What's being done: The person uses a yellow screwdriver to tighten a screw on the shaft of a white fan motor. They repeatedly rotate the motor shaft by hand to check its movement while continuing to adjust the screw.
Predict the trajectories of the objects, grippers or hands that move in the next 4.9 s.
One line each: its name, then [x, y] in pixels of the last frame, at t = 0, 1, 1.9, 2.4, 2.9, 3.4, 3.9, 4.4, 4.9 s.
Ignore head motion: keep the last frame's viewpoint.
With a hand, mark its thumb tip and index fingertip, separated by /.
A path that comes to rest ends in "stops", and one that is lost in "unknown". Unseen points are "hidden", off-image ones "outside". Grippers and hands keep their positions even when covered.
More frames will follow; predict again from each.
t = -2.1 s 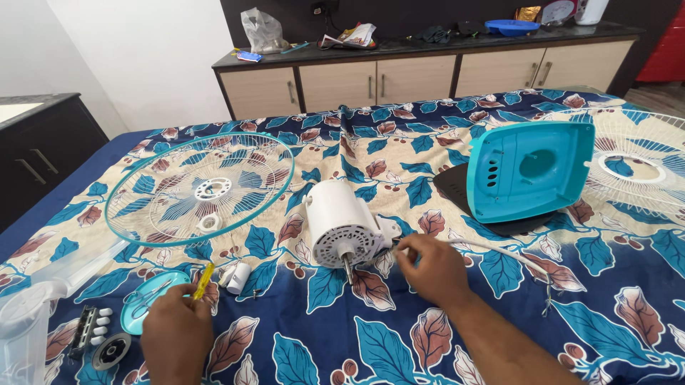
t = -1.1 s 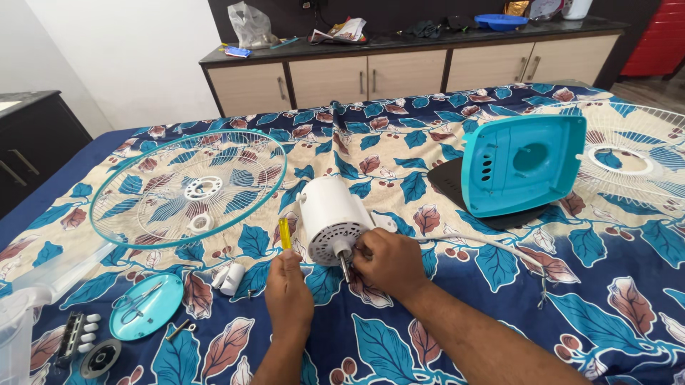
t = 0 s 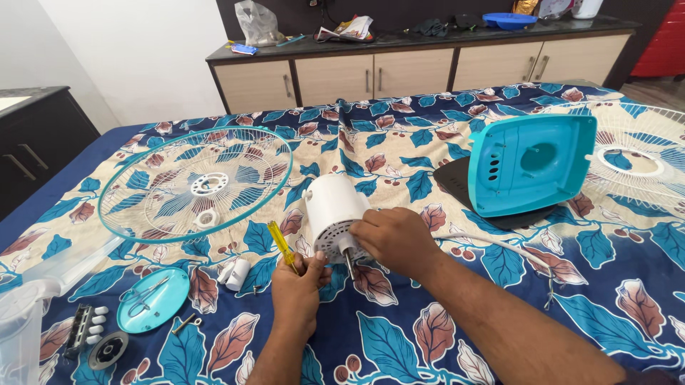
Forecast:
yellow screwdriver: [283, 245] [286, 245] [193, 289] [180, 292] [212, 284] [206, 277] [300, 267] [400, 269] [425, 266]
left hand: [320, 253]/[302, 266] [326, 257]/[310, 263] [225, 300]/[212, 303] [217, 301]/[204, 311] [225, 312]/[213, 304] [228, 301]/[212, 298] [295, 283]/[294, 284] [372, 269]/[349, 259] [342, 253]/[353, 262]
right hand: [357, 241]/[356, 233] [377, 253]/[383, 253] [382, 268]/[380, 262] [384, 264]/[384, 259] [384, 265]/[383, 261] [383, 266]/[382, 263] [392, 247]/[380, 243] [390, 259]/[388, 252] [410, 248]/[411, 250]

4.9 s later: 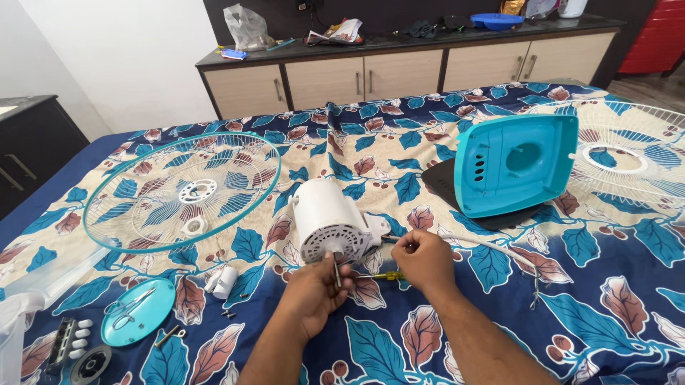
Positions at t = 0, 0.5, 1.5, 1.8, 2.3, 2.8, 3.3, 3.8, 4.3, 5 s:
left hand: [330, 255]/[341, 265] [332, 255]/[351, 256] [322, 247]/[331, 265] [319, 245]/[326, 268] [333, 255]/[346, 263] [328, 252]/[341, 265] stops
right hand: [398, 248]/[400, 250] [416, 215]/[408, 214] [328, 255]/[323, 214] [336, 257]/[330, 215] [350, 247]/[359, 214] [343, 249]/[331, 216] [344, 248]/[335, 215] [340, 249]/[336, 210] [377, 228]/[374, 214] [368, 249]/[358, 246]

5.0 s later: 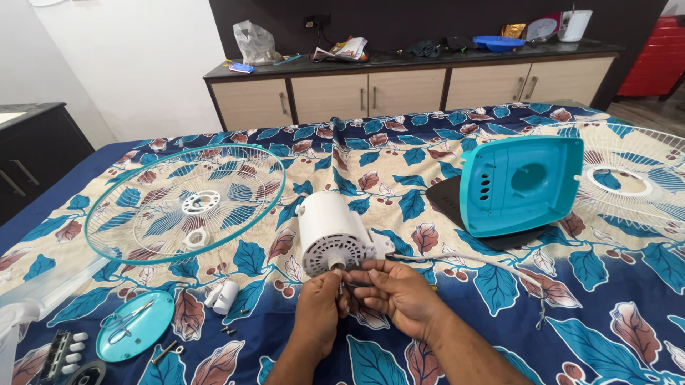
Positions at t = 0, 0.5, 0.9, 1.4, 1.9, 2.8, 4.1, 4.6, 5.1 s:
yellow screwdriver: [425, 294] [425, 294] [425, 294] [425, 294] [425, 294] [425, 294] [402, 289] [378, 271] [355, 300]
small metal screw: hidden [358, 277] [353, 270] [346, 261] [339, 252] [340, 250] hidden hidden hidden
right hand: [374, 270]/[364, 267] [371, 277]/[362, 272] [377, 268]/[368, 260] [363, 255]/[358, 251] [341, 255]/[343, 251] [339, 251]/[344, 256] [410, 300]/[414, 285] [379, 284]/[379, 279] [362, 307]/[354, 300]

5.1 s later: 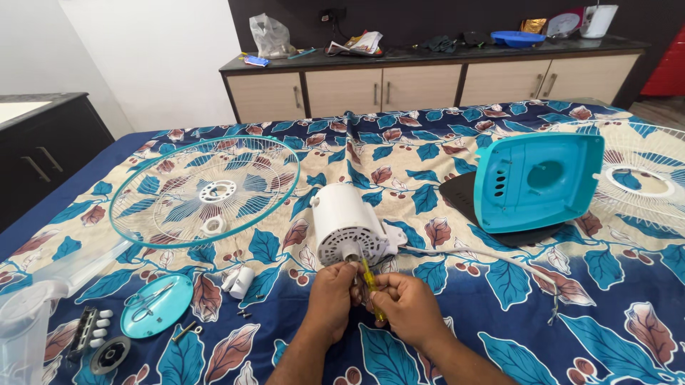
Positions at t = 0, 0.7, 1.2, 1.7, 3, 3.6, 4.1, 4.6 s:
yellow screwdriver: [370, 282] [374, 278] [376, 268] [378, 276] stops
right hand: [373, 294]/[366, 287] [385, 284]/[380, 267] [367, 279]/[375, 264] [381, 269]/[376, 281] [379, 259]/[374, 273] [379, 257]/[368, 268] [374, 261]/[368, 267] [375, 264]/[373, 267]

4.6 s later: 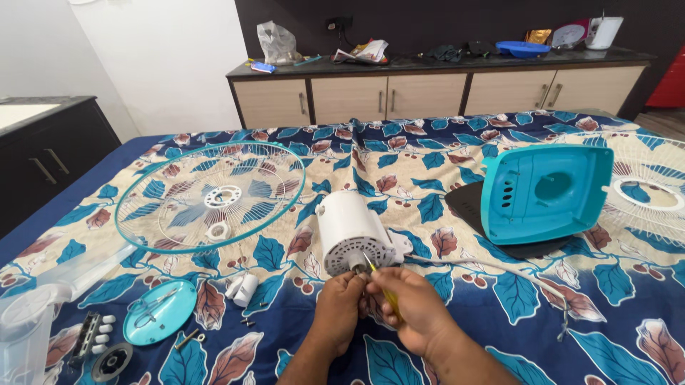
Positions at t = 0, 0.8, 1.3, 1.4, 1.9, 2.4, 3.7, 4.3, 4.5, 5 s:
yellow screwdriver: [384, 290] [385, 287] [377, 268] [378, 266] [387, 287] [445, 263] [475, 279] stops
small dark screw: hidden [264, 305] [264, 305] [264, 305] [264, 305] [264, 305] hidden hidden hidden [391, 309]
left hand: [364, 275]/[372, 290] [365, 276]/[374, 288] [365, 275]/[373, 288] [366, 276]/[374, 289] [365, 276]/[372, 290] [363, 276]/[374, 285] [265, 307]/[262, 301] [289, 296]/[284, 293] [339, 303]/[341, 308] [384, 307]/[394, 311]
right hand: [381, 276]/[379, 279] [384, 267]/[377, 276] [378, 275]/[381, 272] [378, 275]/[378, 275] [386, 269]/[380, 276] [444, 262]/[438, 251] [420, 294]/[421, 289] [428, 280]/[431, 270] [413, 285]/[426, 276] [398, 322]/[396, 302]

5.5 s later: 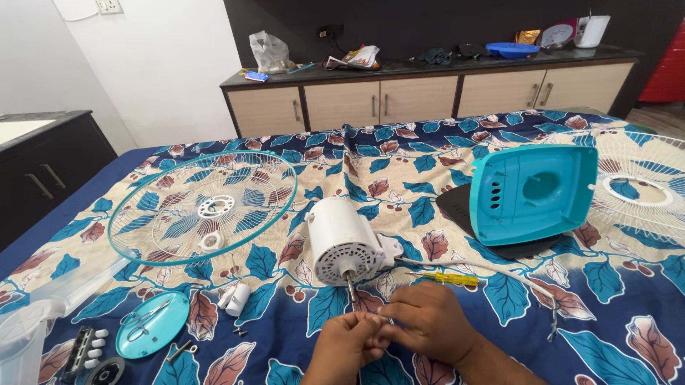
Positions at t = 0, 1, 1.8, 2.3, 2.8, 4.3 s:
left hand: [376, 316]/[382, 324] [235, 326]/[229, 321] [242, 335]/[232, 333] [240, 338]/[232, 340] [242, 340]/[233, 339] [384, 310]/[383, 313]
right hand: [381, 331]/[385, 315] [406, 292]/[419, 272] [406, 290]/[419, 272] [406, 290]/[418, 273] [407, 290]/[420, 273] [387, 320]/[386, 310]

